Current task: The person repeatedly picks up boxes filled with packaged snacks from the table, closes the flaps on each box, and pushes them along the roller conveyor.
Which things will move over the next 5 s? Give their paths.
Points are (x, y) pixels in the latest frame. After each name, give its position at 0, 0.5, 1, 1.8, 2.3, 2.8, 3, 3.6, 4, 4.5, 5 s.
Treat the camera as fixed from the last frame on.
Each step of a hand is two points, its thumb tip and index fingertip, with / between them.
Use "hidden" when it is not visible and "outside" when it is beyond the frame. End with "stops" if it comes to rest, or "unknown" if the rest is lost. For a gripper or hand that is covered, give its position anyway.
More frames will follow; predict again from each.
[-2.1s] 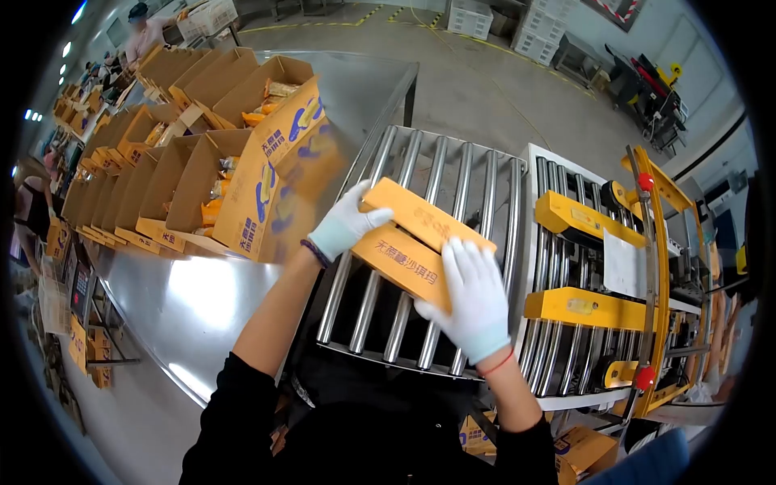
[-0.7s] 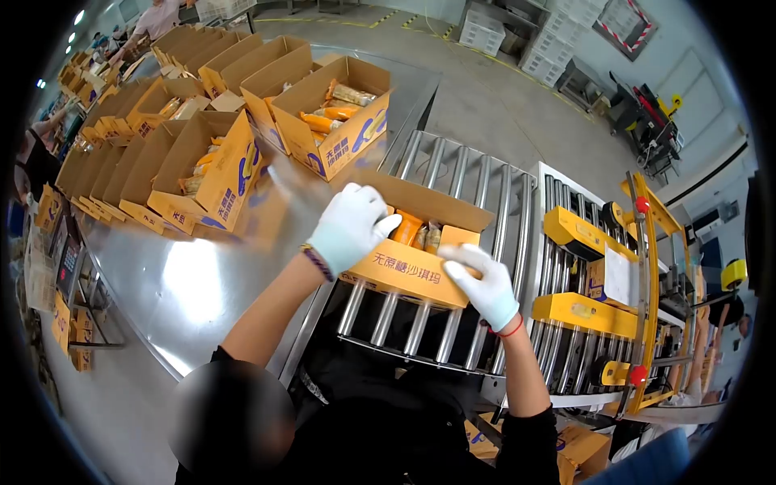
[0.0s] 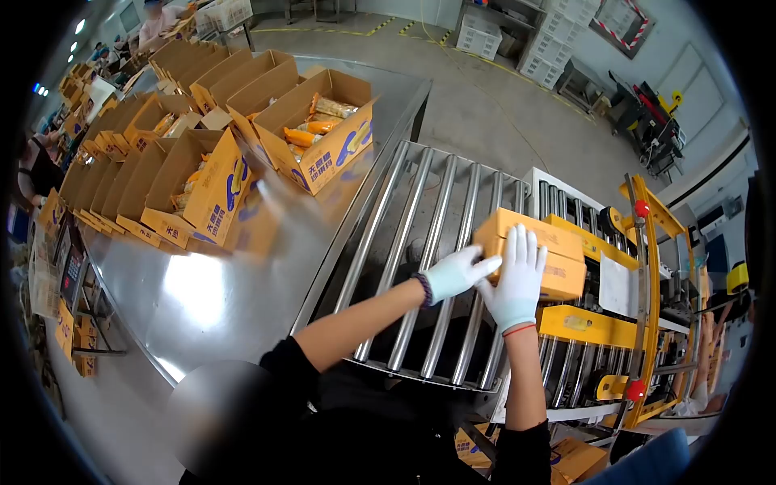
orange cardboard snack box: (531, 255) (596, 298) (596, 298) hidden hidden hidden hidden hidden hidden hidden hidden
orange cardboard snack box: (315, 131) (334, 155) (404, 253) (547, 267) (599, 313) (599, 313) hidden hidden hidden hidden hidden
orange cardboard snack box: (200, 188) (200, 188) (200, 188) (200, 188) (295, 240) (388, 251) (385, 257) (545, 290) (581, 322) (581, 322) hidden
orange cardboard snack box: (145, 188) (145, 188) (145, 188) (145, 188) (145, 188) (145, 188) (145, 188) (145, 188) (259, 235) (307, 268) (341, 275)
left hand: (497, 263)/(483, 251) (324, 200)/(321, 197) (387, 253)/(382, 234) (484, 272)/(482, 254) (344, 225)/(357, 212) (376, 231)/(366, 225) (340, 209)/(324, 198) (417, 267)/(414, 245) (305, 276)/(300, 270) (302, 260)/(292, 255) (297, 246)/(299, 229)
right hand: (482, 274)/(519, 230) (475, 286)/(509, 241) (427, 298)/(430, 261) (503, 255)/(522, 221) (404, 319)/(416, 263) (420, 277)/(425, 233) (420, 272)/(438, 209) (520, 269)/(540, 236) (455, 288)/(465, 258) (364, 302)/(356, 270) (387, 332)/(382, 278)

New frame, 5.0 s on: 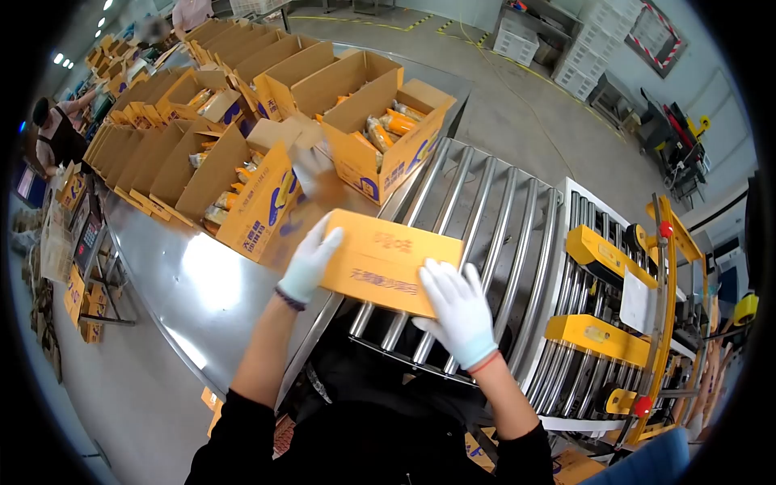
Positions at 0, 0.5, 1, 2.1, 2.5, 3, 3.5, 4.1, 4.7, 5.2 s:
orange cardboard snack box: (390, 263) (591, 283) (619, 295) hidden hidden hidden hidden hidden hidden hidden
orange cardboard snack box: (386, 137) (386, 137) (467, 231) (600, 294) (621, 311) (621, 311) hidden hidden hidden hidden
orange cardboard snack box: (242, 194) (242, 194) (242, 194) (242, 194) (368, 239) (447, 265) (496, 267) (610, 305) (610, 305) hidden
orange cardboard snack box: (186, 170) (186, 170) (186, 170) (186, 170) (186, 170) (186, 170) (186, 170) (305, 215) (376, 258) (454, 266)
left hand: (339, 231)/(340, 215) (503, 224)/(493, 199) (406, 246)/(405, 236) (474, 275)/(480, 238) (374, 279)/(375, 268) (429, 260)/(418, 239) (447, 223)/(435, 209) (319, 241)/(311, 221) (355, 256)/(346, 233) (411, 229)/(410, 214)
right hand: (421, 325)/(425, 270) (544, 276)/(559, 247) (462, 290)/(474, 248) (553, 278)/(579, 250) (453, 295)/(482, 259) (468, 299)/(475, 261) (480, 323)/(509, 266) (507, 283)/(515, 255) (399, 285)/(397, 246) (446, 326)/(459, 272)

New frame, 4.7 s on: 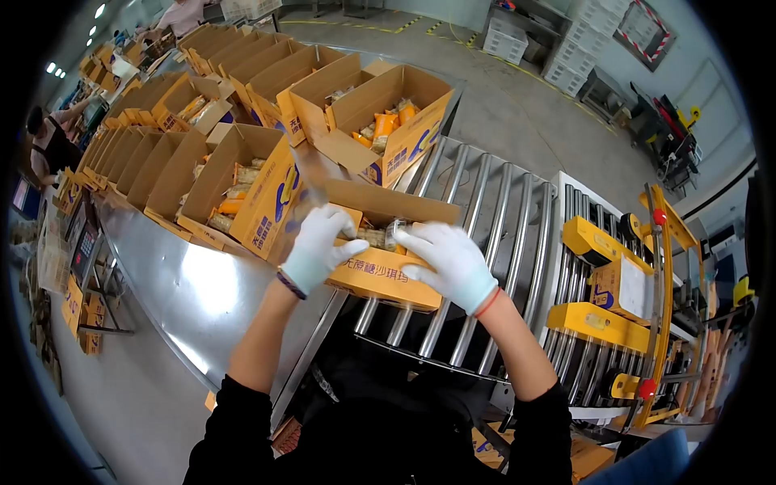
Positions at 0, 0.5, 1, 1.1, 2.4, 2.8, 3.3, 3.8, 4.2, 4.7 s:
orange cardboard snack box: (388, 249) (470, 252) (607, 270) (613, 272) hidden hidden hidden hidden hidden hidden
orange cardboard snack box: (390, 125) (390, 125) (390, 125) (405, 116) (572, 256) (600, 270) (620, 285) hidden hidden hidden
orange cardboard snack box: (242, 192) (242, 192) (242, 192) (242, 192) (242, 192) (289, 203) (449, 239) (458, 251) (574, 256) (606, 279)
orange cardboard snack box: (327, 97) (327, 97) (327, 97) (327, 97) (327, 97) (327, 97) (327, 97) (327, 97) (327, 97) (408, 131)
left hand: (360, 253)/(350, 231) (414, 224)/(411, 210) (436, 142)/(435, 106) (418, 138)/(416, 120) (545, 248)/(527, 235) (313, 222)/(302, 201) (412, 235)/(399, 236) (413, 209)/(406, 202) (511, 253)/(496, 234) (393, 170)/(383, 173)
right hand: (406, 278)/(402, 241) (452, 318)/(463, 264) (558, 263)/(562, 238) (553, 263)/(554, 241) (524, 274)/(551, 227) (562, 269)/(561, 246) (451, 306)/(448, 282) (459, 320)/(474, 269) (520, 254)/(544, 220) (497, 272)/(519, 242)

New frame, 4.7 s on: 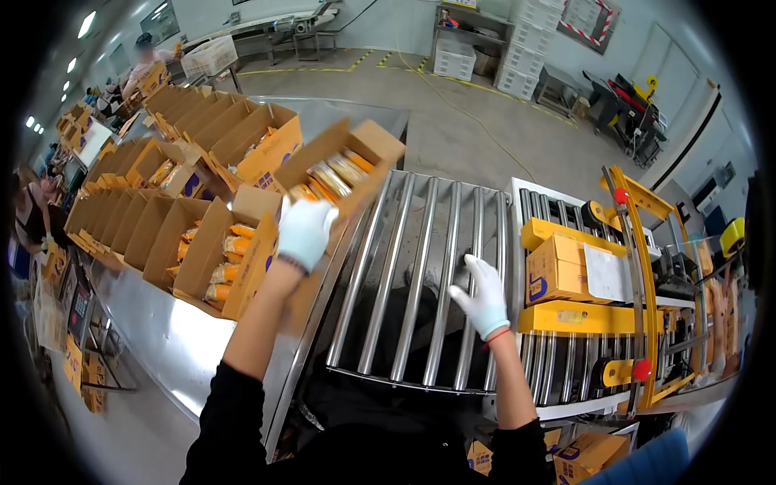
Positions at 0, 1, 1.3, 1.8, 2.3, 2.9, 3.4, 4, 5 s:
orange cardboard snack box: (337, 176) (444, 258) (528, 265) (553, 279) (553, 279) hidden hidden hidden hidden
orange cardboard snack box: (228, 257) (228, 257) (228, 257) (228, 259) (351, 283) (367, 288) (523, 263) (568, 276) hidden
orange cardboard snack box: (258, 145) (258, 145) (258, 145) (258, 145) (258, 145) (258, 145) (258, 145) (396, 256) (512, 268)
left hand: (333, 212)/(326, 217) (410, 231)/(399, 220) (429, 296)/(421, 261) (240, 274)/(230, 257) (328, 323)/(315, 317) (332, 273)/(316, 253) (448, 275)/(441, 248) (331, 205)/(313, 185) (479, 282)/(476, 276)
right hand: (453, 289)/(470, 257) (463, 308)/(480, 254) (495, 267)/(515, 232) (448, 304)/(443, 281) (395, 323)/(422, 262) (397, 325)/(403, 270) (479, 273)/(498, 236) (429, 315)/(450, 267) (479, 275)/(493, 233)

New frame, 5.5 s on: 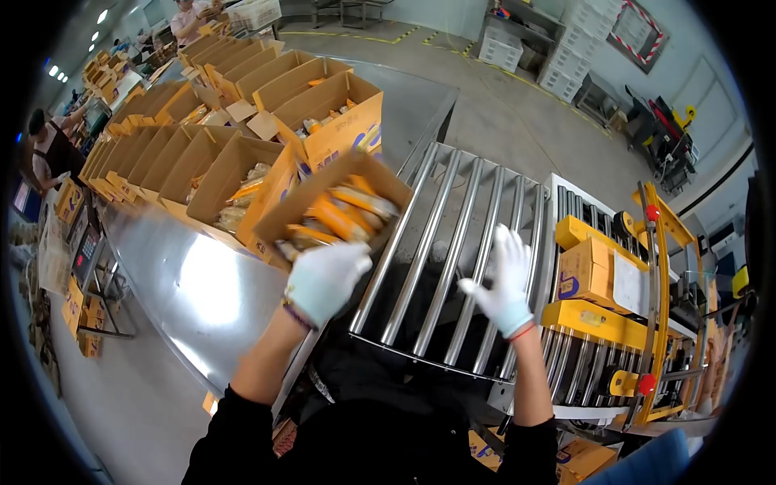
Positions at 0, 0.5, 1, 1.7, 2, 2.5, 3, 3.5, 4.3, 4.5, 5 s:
orange cardboard snack box: (333, 218) (408, 235) (483, 234) (590, 269) (590, 269) hidden hidden hidden hidden hidden hidden
orange cardboard snack box: (242, 188) (242, 188) (242, 188) (298, 221) (400, 226) (389, 233) (555, 253) (595, 272) hidden hidden hidden
orange cardboard snack box: (330, 121) (330, 121) (330, 121) (330, 121) (330, 121) (330, 121) (330, 121) (365, 139) (471, 216) (471, 223) (564, 255)
left hand: (367, 267)/(362, 259) (388, 217)/(377, 199) (466, 216)/(451, 202) (343, 230)/(339, 210) (358, 236)/(356, 208) (347, 194)/(345, 190) (513, 265)/(516, 254) (380, 167)/(369, 165) (462, 195)/(456, 177) (463, 210)/(451, 197) (525, 250)/(518, 224)
right hand: (462, 282)/(499, 229) (441, 269)/(441, 223) (491, 287)/(518, 233) (437, 295)/(448, 246) (413, 303)/(419, 259) (409, 277)/(437, 220) (509, 269)/(543, 227) (511, 282)/(522, 254) (504, 218)/(535, 184) (500, 217)/(527, 188) (508, 267)/(543, 222)

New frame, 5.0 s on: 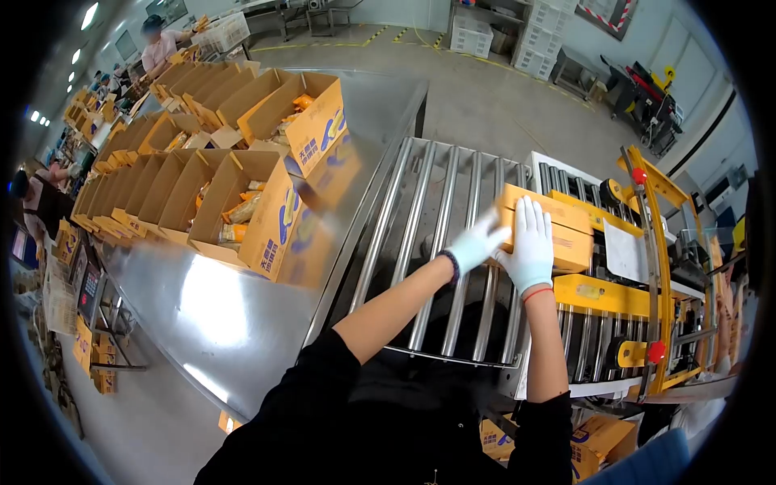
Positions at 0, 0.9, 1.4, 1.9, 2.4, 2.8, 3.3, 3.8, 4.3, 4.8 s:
orange cardboard snack box: (546, 230) (603, 244) hidden hidden hidden hidden hidden hidden hidden hidden
orange cardboard snack box: (246, 212) (411, 222) (416, 224) (560, 225) (629, 252) (629, 252) hidden hidden hidden hidden
orange cardboard snack box: (297, 124) (297, 124) (297, 124) (297, 124) (351, 137) (355, 142) (472, 226) (442, 217) (555, 231) (592, 237)
orange cardboard snack box: (192, 198) (192, 198) (192, 198) (192, 198) (192, 198) (192, 198) (192, 198) (192, 198) (192, 198) (310, 230)
left hand: (508, 231)/(499, 207) (350, 225)/(355, 222) (387, 197)/(386, 187) (460, 222)/(452, 203) (437, 135)/(431, 141) (347, 213)/(338, 171) (424, 178)/(412, 162) (415, 190)/(397, 177) (514, 248)/(512, 239) (345, 244)/(338, 224)
right hand: (494, 250)/(523, 200) (420, 281)/(415, 261) (427, 292)/(446, 235) (528, 242)/(541, 207) (445, 289)/(437, 261) (445, 334)/(436, 318) (454, 295)/(482, 246) (469, 238)/(487, 185) (508, 245)/(528, 200) (448, 299)/(445, 257)

